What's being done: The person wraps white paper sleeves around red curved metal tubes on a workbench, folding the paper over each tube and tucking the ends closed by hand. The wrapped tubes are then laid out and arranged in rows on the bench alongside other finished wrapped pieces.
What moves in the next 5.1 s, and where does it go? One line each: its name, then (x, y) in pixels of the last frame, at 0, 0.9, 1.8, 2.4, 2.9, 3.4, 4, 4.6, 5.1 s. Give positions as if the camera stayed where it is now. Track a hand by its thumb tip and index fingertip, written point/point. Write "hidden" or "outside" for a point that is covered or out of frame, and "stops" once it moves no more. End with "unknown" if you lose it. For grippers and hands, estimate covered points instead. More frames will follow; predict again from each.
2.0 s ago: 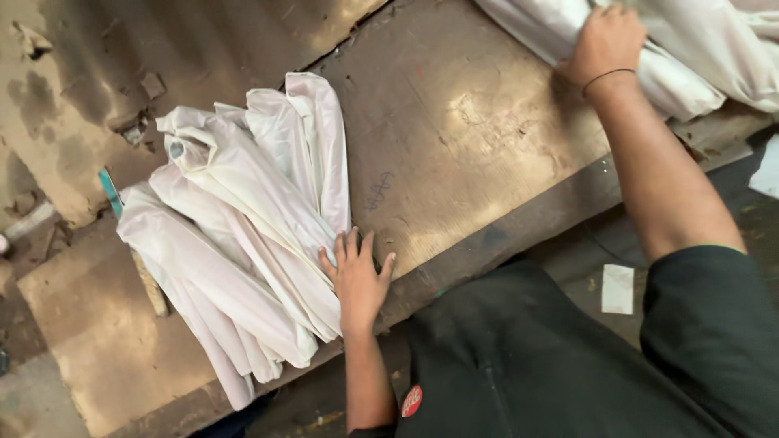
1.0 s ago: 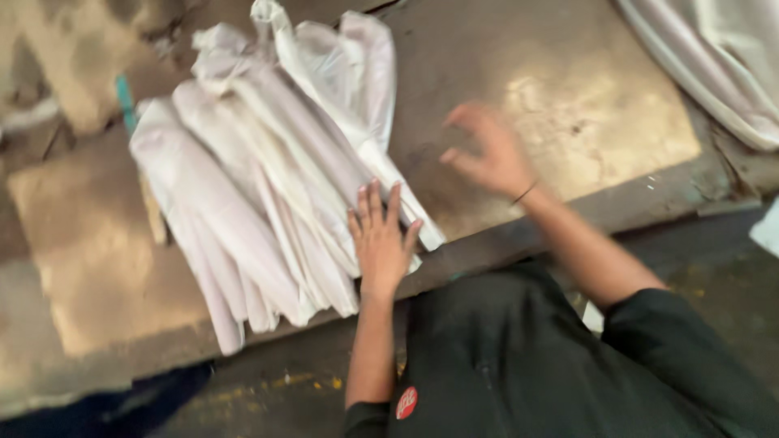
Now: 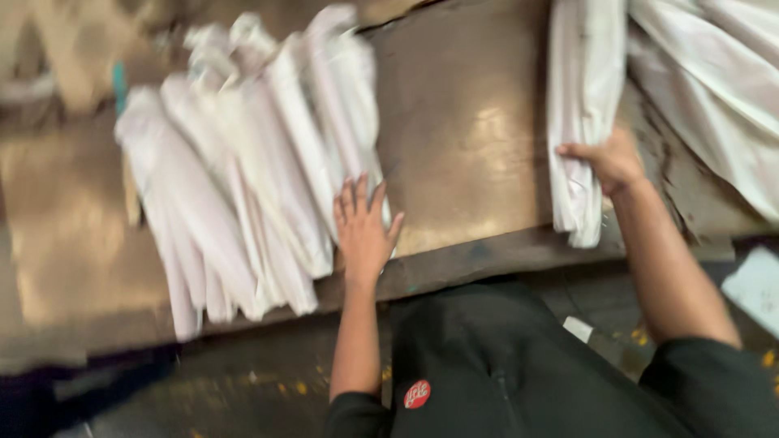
bunch of white paper-wrapped tubes: (584, 116) (302, 140) (320, 148) stops
bunch of white paper-wrapped tubes: hidden (732, 119) (594, 127) (397, 131) (408, 113) (401, 135) stops
bunch of white paper-wrapped tubes: hidden hidden hidden hidden (734, 79) (704, 82) (651, 121) (581, 118) (470, 123)
left hand: (400, 214)/(379, 183) (395, 226)/(380, 193) (495, 230)/(478, 192) (483, 235)/(458, 190) (434, 243)/(423, 239) (431, 231)/(426, 227) (441, 228)/(432, 220) (450, 236)/(435, 215) (517, 228)/(493, 187)
right hand: (564, 151)/(571, 126) (636, 114)/(708, 63) (578, 157)/(579, 133) (400, 125)/(404, 105) (722, 105)/outside (672, 130)/(750, 80) (612, 142)/(667, 124) (542, 116)/(602, 99) (435, 149)/(482, 119)

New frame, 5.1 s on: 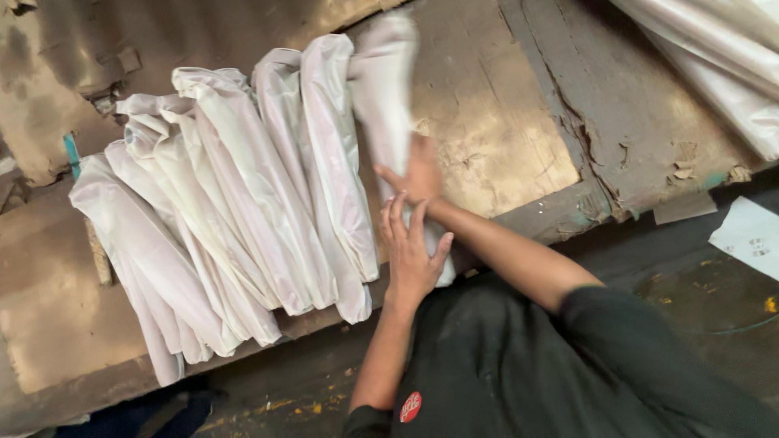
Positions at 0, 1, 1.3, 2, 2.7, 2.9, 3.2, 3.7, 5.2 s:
bunch of white paper-wrapped tubes: (396, 140) (367, 156) (367, 156) (367, 156) (367, 156) (367, 156) (367, 156) (367, 156) hidden
bunch of white paper-wrapped tubes: hidden (706, 31) (675, 60) (543, 118) (416, 138) (425, 144) stops
white paper-wrapped tube: hidden (669, 77) (669, 77) (598, 90) (531, 101) (551, 108) (613, 85) (608, 71) (336, 164)
white paper-wrapped tube: hidden hidden hidden (683, 63) (683, 63) (683, 63) (700, 73) (642, 42) (392, 153)
left hand: (451, 233)/(423, 198) (454, 209)/(426, 188) (456, 210)/(428, 189) (459, 221)/(431, 197) (461, 224)/(439, 183) (461, 220)/(439, 179) (460, 221)/(437, 180) (460, 213)/(438, 177) (425, 220)/(400, 183)
right hand: (373, 168)/(414, 131) (709, 64)/(773, 4) (670, 94)/(725, 60) (519, 126)/(527, 104) (507, 141)/(555, 74) (536, 131)/(569, 80) (602, 94)/(689, 20) (608, 102)/(655, 78) (711, 85)/outside

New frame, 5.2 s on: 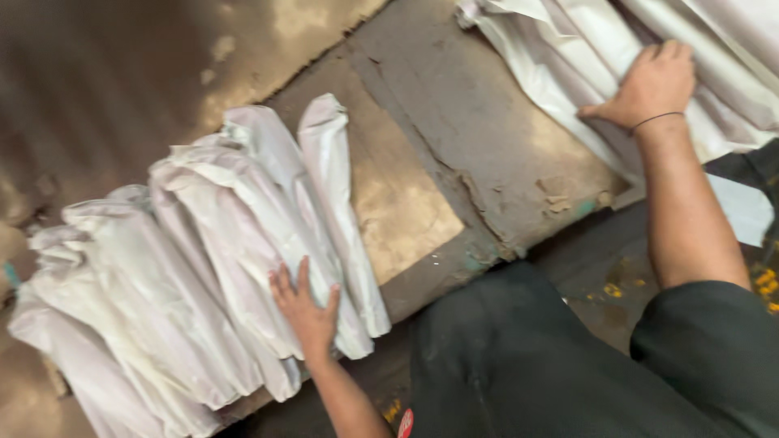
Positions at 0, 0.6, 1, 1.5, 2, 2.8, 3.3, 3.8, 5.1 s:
bunch of white paper-wrapped tubes: (572, 85) (559, 96) (549, 105) (501, 154) (514, 164) (361, 172) stops
bunch of white paper-wrapped tubes: hidden hidden hidden (558, 124) (574, 108) (583, 108) (544, 98) (607, 57) (431, 163)
left hand: (338, 288)/(305, 260) (333, 284)/(304, 260) (333, 281)/(306, 258) (335, 282)/(308, 258) (333, 283)/(309, 260) (324, 282)/(304, 263) (320, 281)/(302, 264) (315, 280)/(300, 265) (309, 282)/(297, 268)
right hand: (581, 110)/(653, 66) (551, 161)/(579, 97) (540, 127)/(583, 75) (514, 162)/(541, 112) (514, 136)/(552, 94) (459, 121)/(498, 58) (545, 135)/(569, 107) (576, 83)/(648, 25) (572, 84)/(631, 40)

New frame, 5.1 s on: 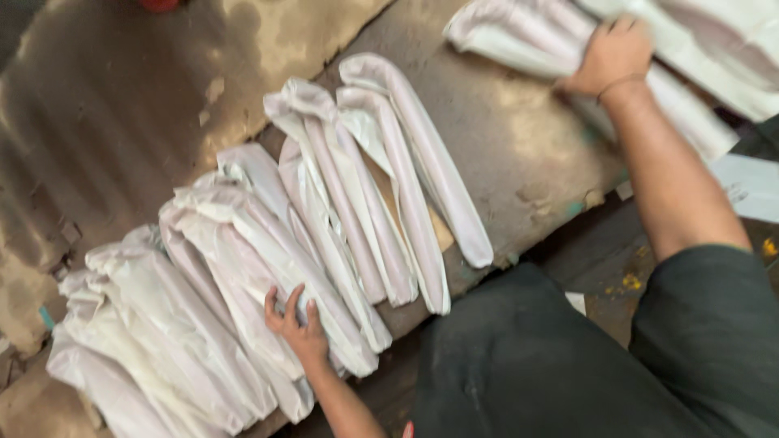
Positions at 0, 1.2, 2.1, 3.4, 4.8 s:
bunch of white paper-wrapped tubes: (584, 73) (441, 142) (441, 142) (441, 142) hidden
bunch of white paper-wrapped tubes: hidden (596, 39) (482, 114) (482, 114) hidden
bunch of white paper-wrapped tubes: hidden outside outside (617, 21) (590, 27)
left hand: (315, 302)/(301, 290) (305, 304)/(295, 292) (299, 303)/(292, 293) (289, 295)/(286, 289) (294, 289)/(281, 292)
right hand: (551, 85)/(604, 37) (582, 86)/(605, 36) (626, 6)/outside (608, 32)/outside outside

